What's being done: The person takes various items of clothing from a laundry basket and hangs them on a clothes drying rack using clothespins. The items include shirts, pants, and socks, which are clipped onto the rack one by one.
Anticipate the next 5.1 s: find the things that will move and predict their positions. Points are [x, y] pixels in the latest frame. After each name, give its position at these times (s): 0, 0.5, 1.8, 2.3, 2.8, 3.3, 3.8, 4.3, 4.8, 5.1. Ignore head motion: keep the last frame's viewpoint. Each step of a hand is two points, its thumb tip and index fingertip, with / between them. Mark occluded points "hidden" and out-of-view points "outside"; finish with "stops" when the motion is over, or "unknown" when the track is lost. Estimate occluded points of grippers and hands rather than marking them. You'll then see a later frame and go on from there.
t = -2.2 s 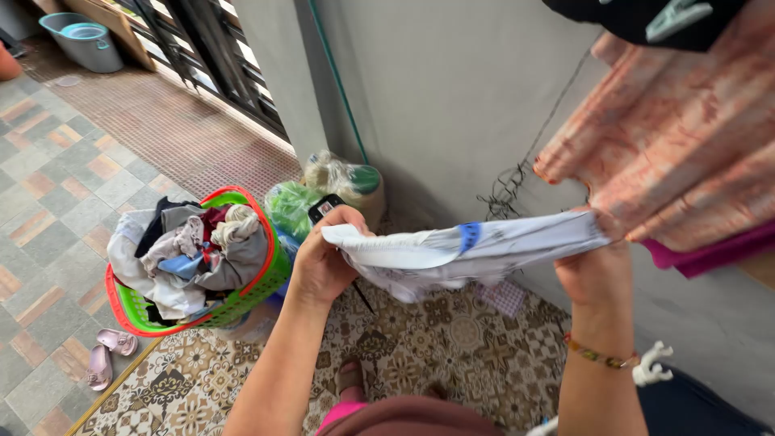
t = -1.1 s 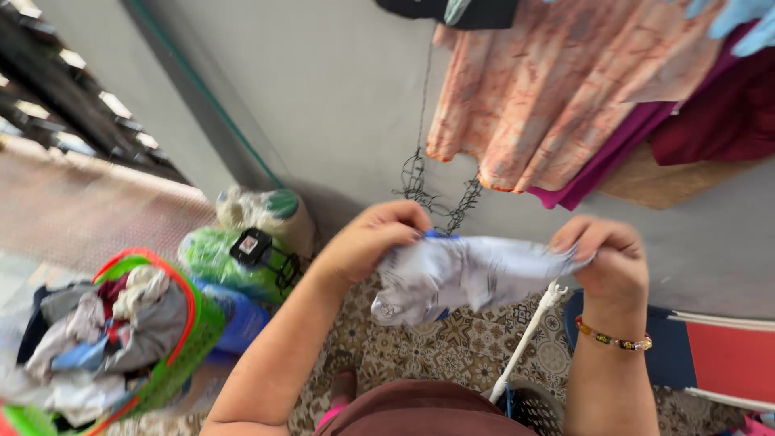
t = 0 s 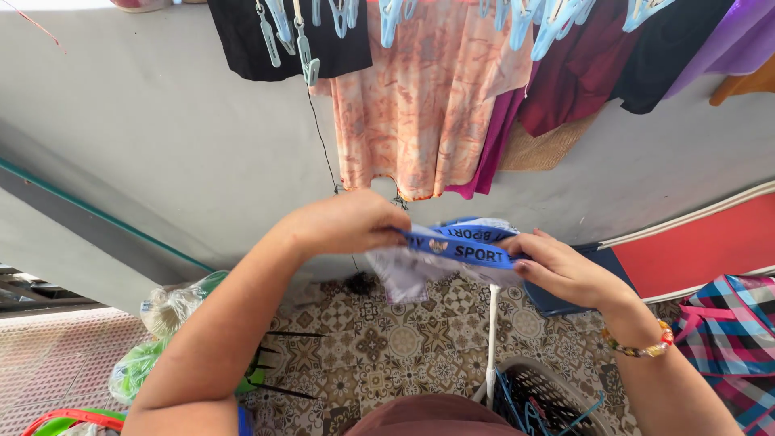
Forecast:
white printed boxer briefs with blue waistband: [448, 254] [453, 223] [482, 153] [539, 79] stops
pale pink underwear: outside outside outside outside outside outside outside outside [229, 381] [320, 273]
left hand: [401, 247]/[403, 241] [407, 190]/[399, 176] [532, 40]/[529, 30] [432, 159]/[404, 112] outside outside outside outside [129, 368]/[140, 357] [255, 363]/[254, 350]
right hand: [515, 270]/[503, 257] [554, 211]/[558, 208] outside/[574, 6] [545, 167]/[558, 133] [358, 322]/[352, 315] [343, 346]/[340, 338] [329, 373]/[325, 363] [134, 430]/[100, 411] [309, 349]/[307, 344] [367, 300]/[364, 295]

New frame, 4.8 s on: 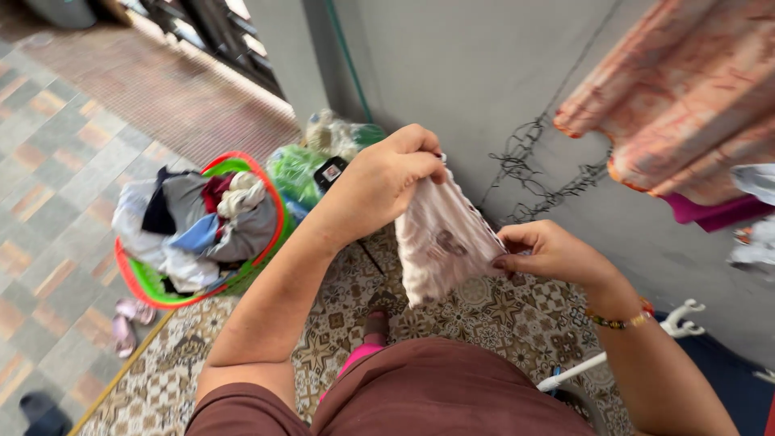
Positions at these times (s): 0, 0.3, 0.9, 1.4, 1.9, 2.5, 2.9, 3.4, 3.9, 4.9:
pale pink underwear: [442, 236] [564, 204] [750, 198] [685, 154] outside [685, 124] [705, 81] [748, 41] [729, 52] [729, 52]
cream printed baby pants: [243, 194] [243, 194] [243, 194] [243, 194] [243, 194] [243, 194] [243, 194] [243, 194] [243, 194] [260, 203]
left hand: [421, 174]/[443, 171] [456, 237]/[467, 227] [662, 172]/[686, 140] outside outside [754, 59]/[761, 51] outside outside outside [262, 219]/[231, 207]
right hand: [494, 259]/[489, 253] [582, 258]/[588, 253] outside outside outside outside outside outside outside [456, 276]/[449, 268]

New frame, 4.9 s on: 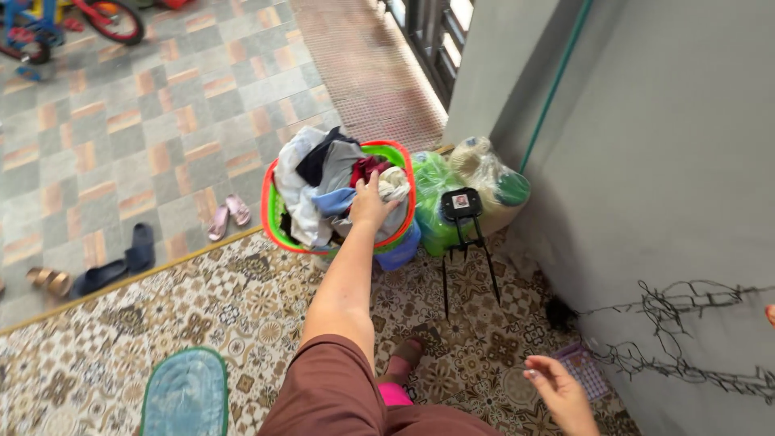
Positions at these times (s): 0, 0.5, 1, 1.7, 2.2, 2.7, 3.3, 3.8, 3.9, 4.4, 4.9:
cream printed baby pants: [392, 184] [351, 119] [539, 216] outside outside outside outside outside outside outside outside
left hand: [392, 203]/[375, 178] [335, 108]/[330, 96] [499, 211]/[507, 193] outside outside outside outside outside outside outside outside
right hand: [533, 371]/[529, 358] [513, 357]/[507, 343] [539, 315]/[556, 255] outside outside outside outside outside outside outside outside

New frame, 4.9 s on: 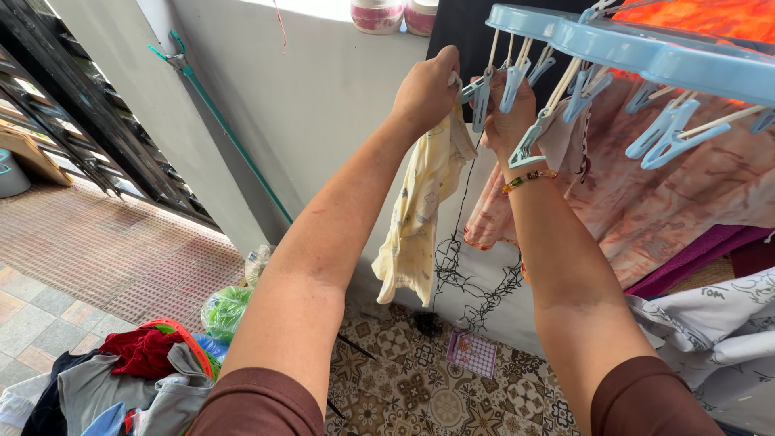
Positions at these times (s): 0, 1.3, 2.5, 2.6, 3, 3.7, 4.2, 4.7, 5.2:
cream printed baby pants: [424, 200] [425, 195] [434, 194] [440, 194] [459, 167] [427, 217] [447, 196] stops
left hand: [452, 84]/[450, 69] [425, 150]/[424, 144] [439, 140]/[424, 103] [441, 168]/[431, 139] [431, 209]/[411, 186] [349, 307]/[345, 301] [320, 366]/[313, 359] [175, 404]/[185, 413] [120, 405]/[108, 407]
right hand: [491, 69]/[493, 76] [464, 93]/[464, 97] [441, 198]/[453, 182] [431, 214]/[430, 211] [437, 196]/[448, 182] [475, 163]/[473, 161] [429, 225]/[428, 216] [346, 374]/[343, 387] outside/[337, 431]

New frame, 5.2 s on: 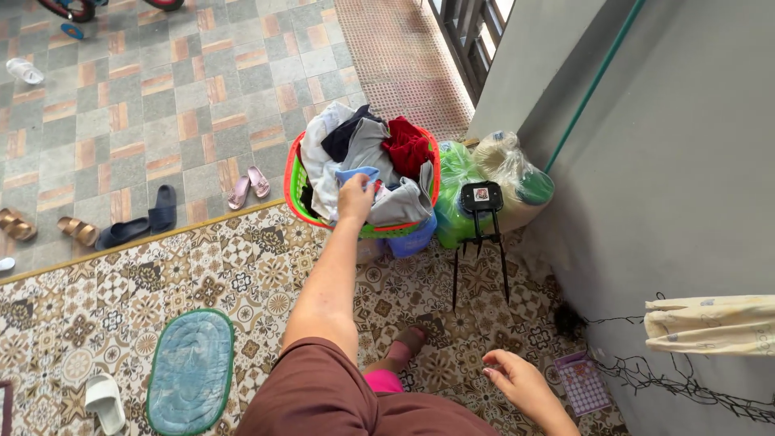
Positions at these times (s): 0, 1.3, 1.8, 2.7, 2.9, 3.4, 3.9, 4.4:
red tank top: [407, 145] [440, 144] [606, 426] outside outside [563, 378] [647, 402] [671, 426]
left hand: [373, 185]/[365, 178] [440, 119]/[416, 99] [596, 394]/[634, 373] outside [484, 355]/[495, 358] [567, 337]/[603, 323] [630, 309]/[656, 325] [725, 391]/[720, 360]
right hand: [487, 371]/[487, 363] [496, 347]/[491, 333] outside outside outside outside outside outside

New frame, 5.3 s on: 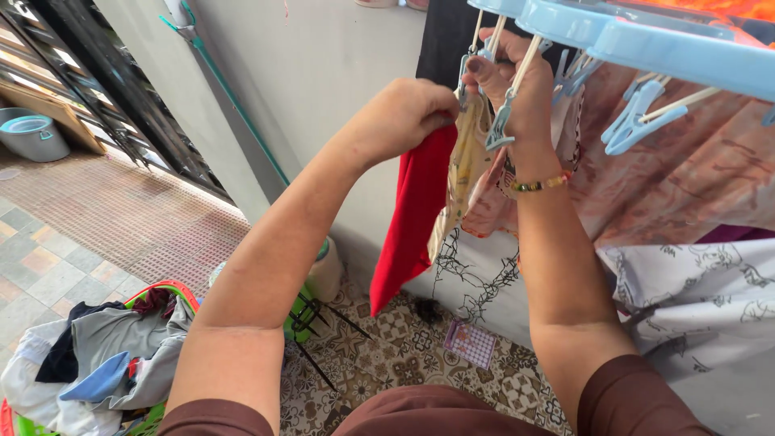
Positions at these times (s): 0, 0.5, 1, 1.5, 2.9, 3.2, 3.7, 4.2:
red tank top: [414, 212] [420, 189] [438, 187] [452, 218] stops
white underwear with red trim: [136, 367] [136, 367] [136, 367] hidden [139, 350] [142, 295] [363, 338] [448, 401]
left hand: [447, 120]/[454, 114] [454, 77]/[455, 74] [476, 46]/[471, 40] [354, 222]/[339, 201] [100, 342]/[98, 337] [82, 292]/[82, 278] [292, 357]/[309, 322] [445, 389]/[464, 354]
right hand: [471, 63]/[481, 36] [504, 50]/[492, 52] [503, 59]/[490, 55] [443, 248]/[450, 232] [369, 362]/[367, 355] [325, 353]/[319, 346] [363, 332]/[360, 323] [462, 370]/[457, 357]

